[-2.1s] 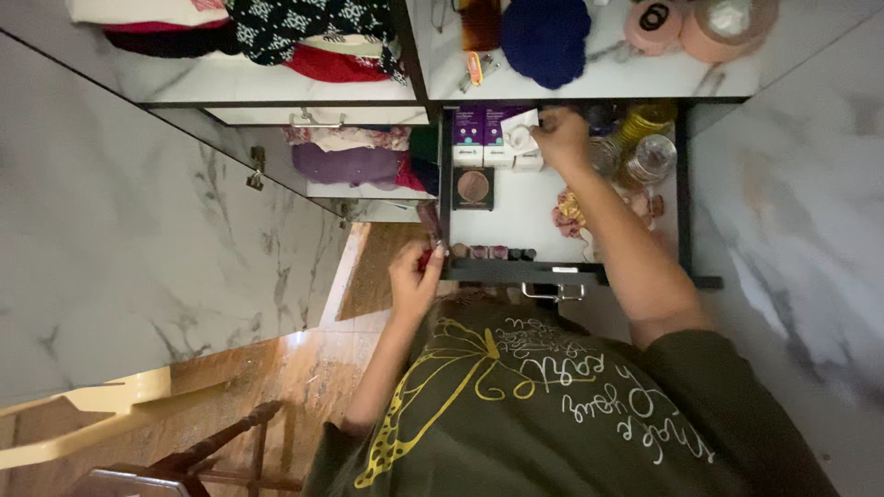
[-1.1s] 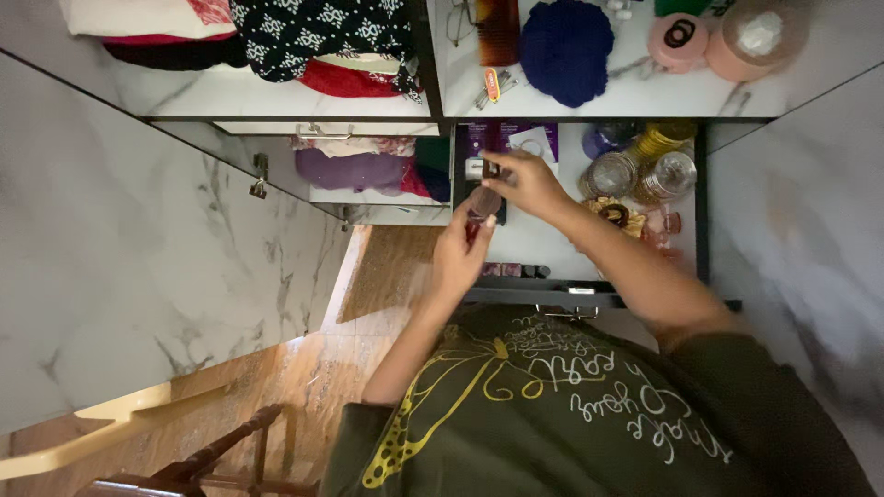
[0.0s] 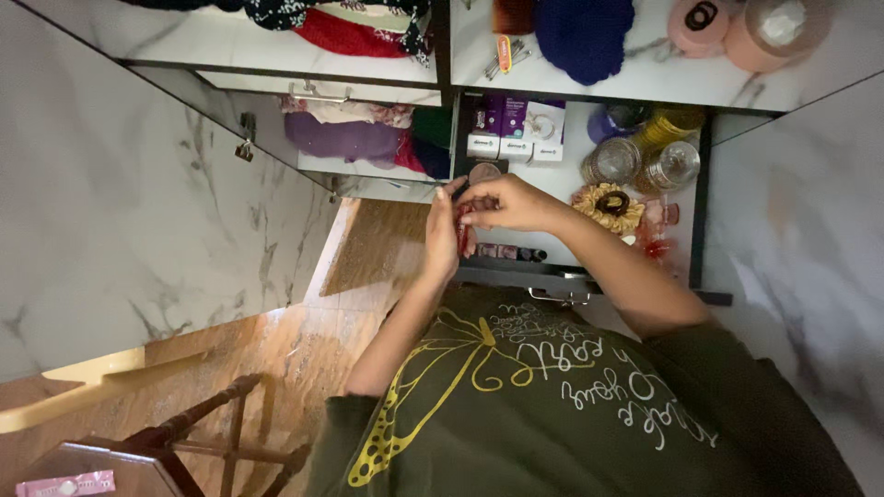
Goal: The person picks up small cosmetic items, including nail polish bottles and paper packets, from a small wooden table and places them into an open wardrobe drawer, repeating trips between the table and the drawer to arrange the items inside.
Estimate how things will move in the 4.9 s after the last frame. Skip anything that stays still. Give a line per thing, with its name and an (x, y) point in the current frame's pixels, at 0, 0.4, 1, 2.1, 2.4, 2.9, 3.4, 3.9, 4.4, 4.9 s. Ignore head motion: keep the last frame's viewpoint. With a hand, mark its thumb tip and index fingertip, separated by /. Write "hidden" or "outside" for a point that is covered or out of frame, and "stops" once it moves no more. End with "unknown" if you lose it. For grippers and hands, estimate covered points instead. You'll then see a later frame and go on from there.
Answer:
small white jewelry packet: (544, 123) (544, 123) (544, 123) (536, 122) (534, 122) (523, 120) (517, 128) stops
red lip balm tube: (464, 232) (513, 148) (498, 122) stops
orange and silver hair clips: (504, 55) (504, 55) (504, 55) (504, 55) (504, 55) (504, 55) (508, 55) (527, 107) (545, 132) (538, 140)
left hand: (436, 189)/(465, 179) (477, 202)/(463, 180) (484, 209)/(487, 203) (486, 219)/(490, 212) (489, 218)/(493, 211) (491, 219)/(496, 215) (494, 211)/(498, 206) (497, 219)/(501, 214) (500, 231)/(502, 230) (495, 232)/(497, 230)
right hand: (470, 225)/(462, 211) (511, 160)/(519, 147) (485, 128)/(494, 112) (494, 138)/(494, 114) (519, 149)/(523, 124) (524, 155)/(524, 138) (518, 57)/(528, 44) (526, 104)/(532, 92) (543, 124)/(544, 113) (529, 177)/(526, 158)

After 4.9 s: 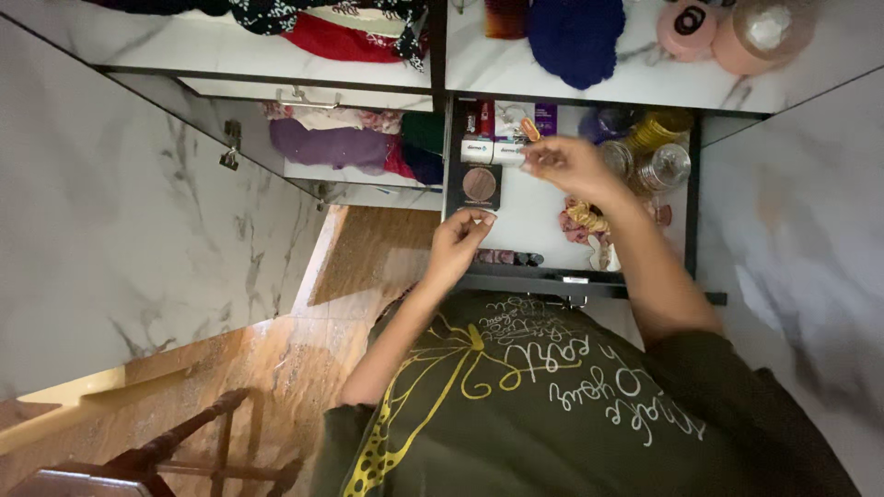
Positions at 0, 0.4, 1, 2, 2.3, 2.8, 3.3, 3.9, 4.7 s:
left hand: (489, 222)/(490, 221) (472, 223)/(477, 219) (384, 299)/(372, 292) (297, 484)/(295, 477) outside outside outside outside outside
right hand: (521, 166)/(517, 148) (501, 272)/(495, 252) (491, 251)/(492, 232) (335, 469)/(304, 459) outside outside outside outside outside

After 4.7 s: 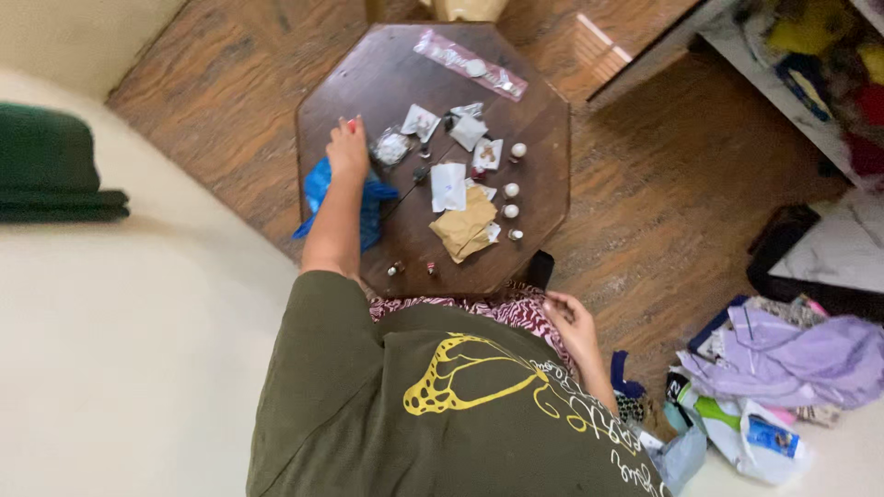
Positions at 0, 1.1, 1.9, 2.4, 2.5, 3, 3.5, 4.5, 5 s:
clear bottle with red cap: (352, 130) (512, 284) (554, 254) (577, 293) (583, 299) (664, 287) (764, 297) outside outside
dark glitter nail polish bottle: (420, 177) (420, 177) (420, 177) (437, 179) (441, 177) (488, 193) (689, 207) outside outside
left hand: (357, 128)/(357, 102) (502, 287)/(505, 271) (438, 255)/(428, 244) (443, 174)/(428, 151) (441, 172)/(428, 152) (442, 171)/(439, 171) (561, 162)/(578, 153) outside outside
right hand: (543, 302)/(545, 287) (510, 295)/(502, 266) (571, 234)/(547, 213) (595, 277)/(571, 256) (595, 285)/(573, 264) (653, 277)/(640, 255) (731, 279)/(730, 266) outside outside

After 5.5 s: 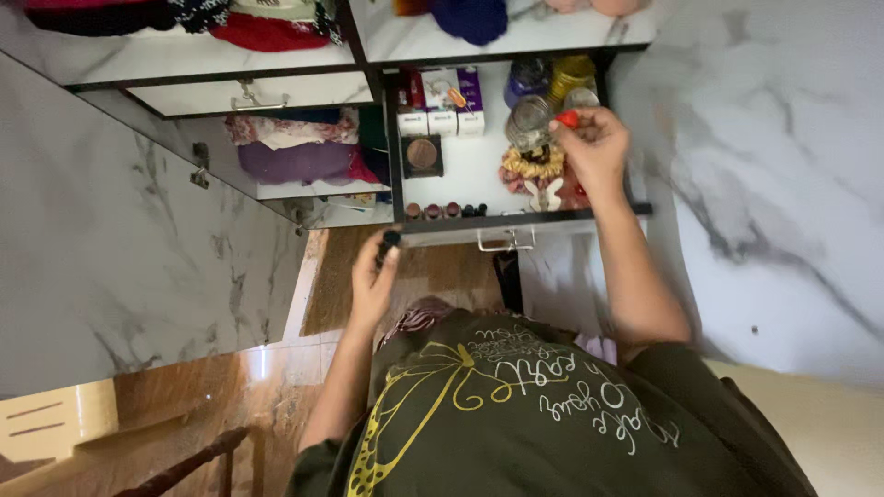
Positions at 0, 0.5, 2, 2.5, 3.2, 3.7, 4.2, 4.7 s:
clear bottle with red cap: (555, 128) (510, 99) hidden hidden hidden hidden hidden hidden
dark glitter nail polish bottle: (387, 247) (421, 177) (433, 190) (499, 128) (500, 90) (498, 87) (490, 83) hidden
left hand: (396, 252)/(397, 235) (417, 166)/(428, 170) (411, 174)/(431, 167) (429, 186)/(430, 170) (431, 183)/(439, 171) (440, 183)/(444, 169) (434, 177)/(439, 168) (340, 244)/(331, 235)
right hand: (556, 123)/(568, 117) (510, 97)/(521, 89) (439, 172)/(420, 150) (507, 141)/(508, 124) (505, 94)/(510, 92) (507, 67)/(506, 47) (495, 154)/(493, 116) (402, 244)/(395, 237)

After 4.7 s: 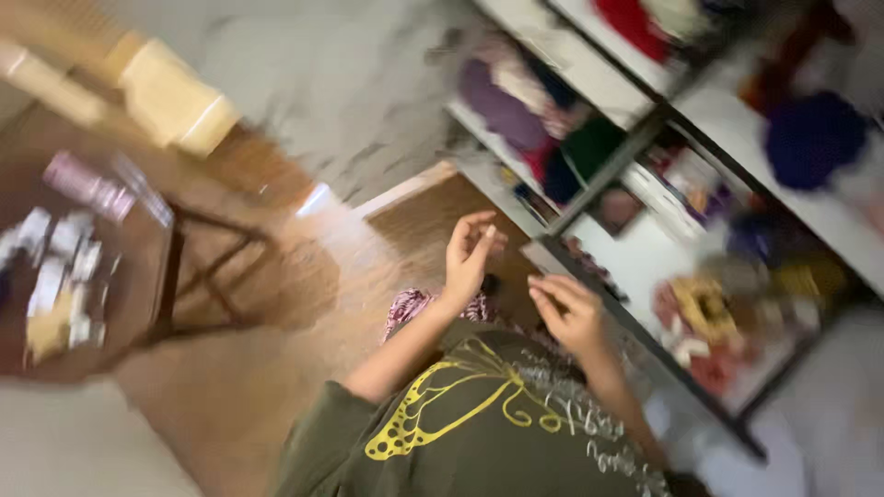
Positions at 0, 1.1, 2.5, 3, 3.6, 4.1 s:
left hand: (489, 234)/(489, 220) (186, 340)/(191, 331) (71, 355)/(87, 349) (18, 343)/outside (29, 323)/(18, 329) (34, 333)/(51, 324)
right hand: (535, 291)/(537, 280) (227, 323)/(215, 311) (123, 278)/(130, 264) (127, 289)/(140, 275) (126, 314)/(138, 300) (36, 344)/(40, 309)

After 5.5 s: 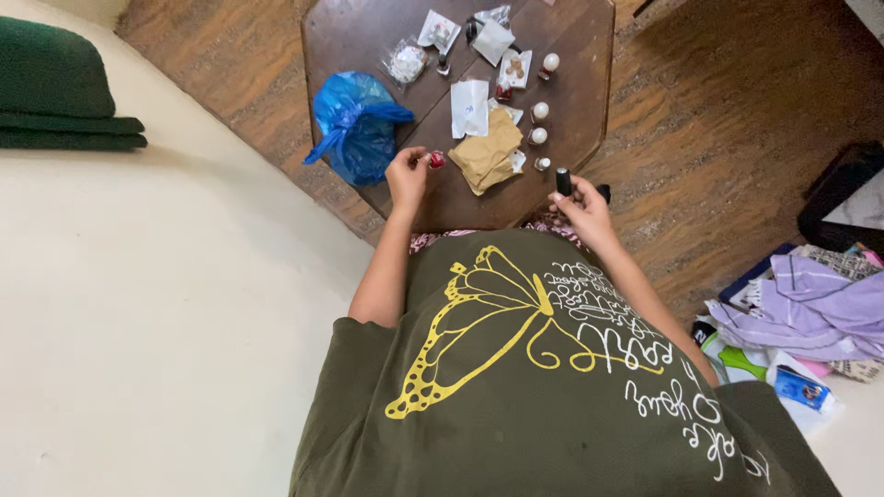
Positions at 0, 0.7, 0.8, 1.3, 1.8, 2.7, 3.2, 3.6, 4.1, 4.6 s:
brown nail polish bottle with black cap: (565, 186) (595, 206) (598, 206) (656, 198) (816, 180) outside outside outside outside outside
clear nail polish bottle with black cap: (443, 65) (443, 65) (443, 65) (464, 60) (753, 28) outside outside outside outside outside
left hand: (431, 142)/(427, 137) (452, 110)/(430, 107) (449, 88)/(431, 86) (438, 70)/(427, 73) (573, 89)/(574, 81) outside outside outside outside outside
right hand: (549, 185)/(553, 163) (568, 202)/(575, 184) (570, 203)/(575, 185) (616, 206)/(622, 195) (758, 176)/(741, 175) outside outside outside outside outside

